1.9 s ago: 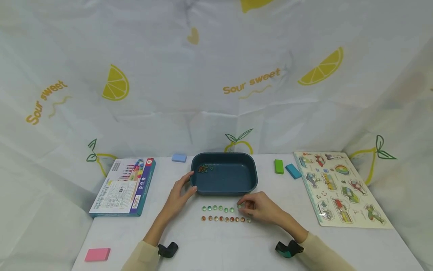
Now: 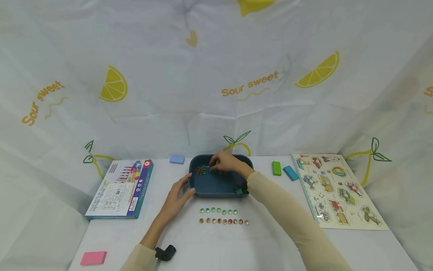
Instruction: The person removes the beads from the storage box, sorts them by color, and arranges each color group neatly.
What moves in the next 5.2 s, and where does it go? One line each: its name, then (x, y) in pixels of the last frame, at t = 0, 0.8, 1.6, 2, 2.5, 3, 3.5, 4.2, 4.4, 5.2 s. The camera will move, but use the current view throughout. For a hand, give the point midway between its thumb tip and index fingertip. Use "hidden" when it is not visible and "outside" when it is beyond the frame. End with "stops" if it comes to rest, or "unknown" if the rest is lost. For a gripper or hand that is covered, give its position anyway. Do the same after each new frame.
green glass bead: (210, 170) (210, 170) (237, 192) (244, 207) (241, 210) stops
green glass bead: hidden hidden hidden hidden hidden hidden (205, 172) (205, 172) (204, 173) (239, 184)
right hand: (215, 168) (214, 171) (242, 196) (249, 213) (245, 213) (237, 176) (214, 163) (209, 174) (209, 174) (243, 187)

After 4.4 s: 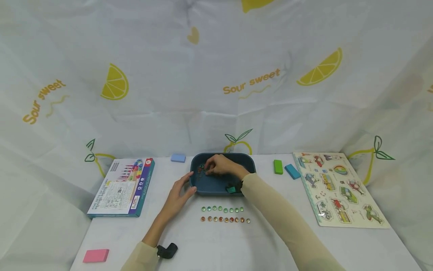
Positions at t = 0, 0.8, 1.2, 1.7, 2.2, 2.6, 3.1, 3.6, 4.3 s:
green glass bead: (206, 172) (240, 183) (251, 207) (248, 209) stops
right hand: (210, 173) (245, 185) (257, 209) (253, 212) (246, 190) (220, 168) (211, 182) (211, 189) (212, 186)

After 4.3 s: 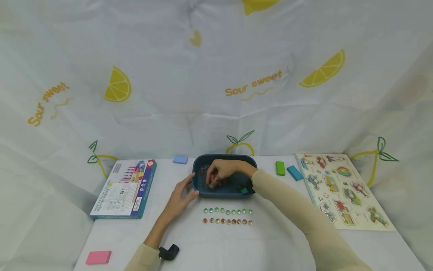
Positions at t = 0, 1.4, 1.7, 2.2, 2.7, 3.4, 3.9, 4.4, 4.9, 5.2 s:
orange glass bead: (208, 186) (257, 222) stops
orange glass bead: (200, 185) (200, 185) (200, 185) (200, 185) (200, 185) (200, 184) (201, 181) (221, 180) (261, 209) (264, 221)
right hand: (214, 188) (262, 226) (261, 211) (224, 165) (209, 178) (205, 184) (206, 183) (226, 184) (266, 212) (268, 225)

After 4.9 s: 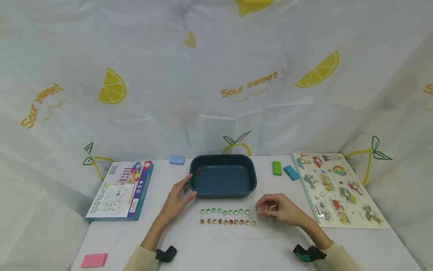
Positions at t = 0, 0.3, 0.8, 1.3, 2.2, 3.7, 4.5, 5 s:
orange glass bead: (258, 209) (261, 221) stops
orange glass bead: (204, 168) (204, 168) (204, 168) (204, 168) (204, 167) (230, 182) (267, 223) (266, 224)
right hand: (263, 212) (265, 225) (265, 224) (240, 173) (210, 167) (236, 185) (271, 226) (271, 219)

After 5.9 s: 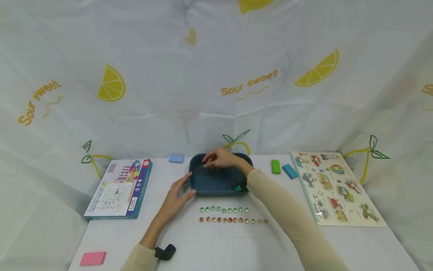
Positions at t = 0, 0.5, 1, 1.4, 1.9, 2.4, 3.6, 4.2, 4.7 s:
red-orange glass bead: (198, 169) (199, 169) (199, 170) (215, 176) (266, 211) (271, 221) stops
right hand: (209, 165) (204, 170) (203, 171) (220, 179) (271, 214) (276, 225) (210, 168) (204, 177) (202, 180)

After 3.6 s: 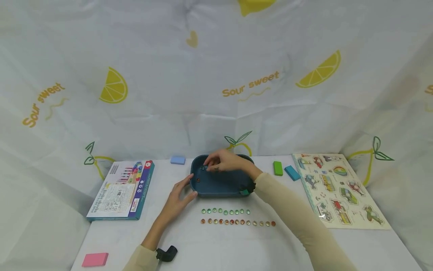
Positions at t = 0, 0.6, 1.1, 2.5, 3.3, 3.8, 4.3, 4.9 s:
red-orange glass bead: (198, 181) (198, 181) (199, 180) (280, 221) stops
right hand: (211, 169) (205, 178) (204, 181) (285, 225) (258, 179) (216, 163) (208, 168) (208, 171)

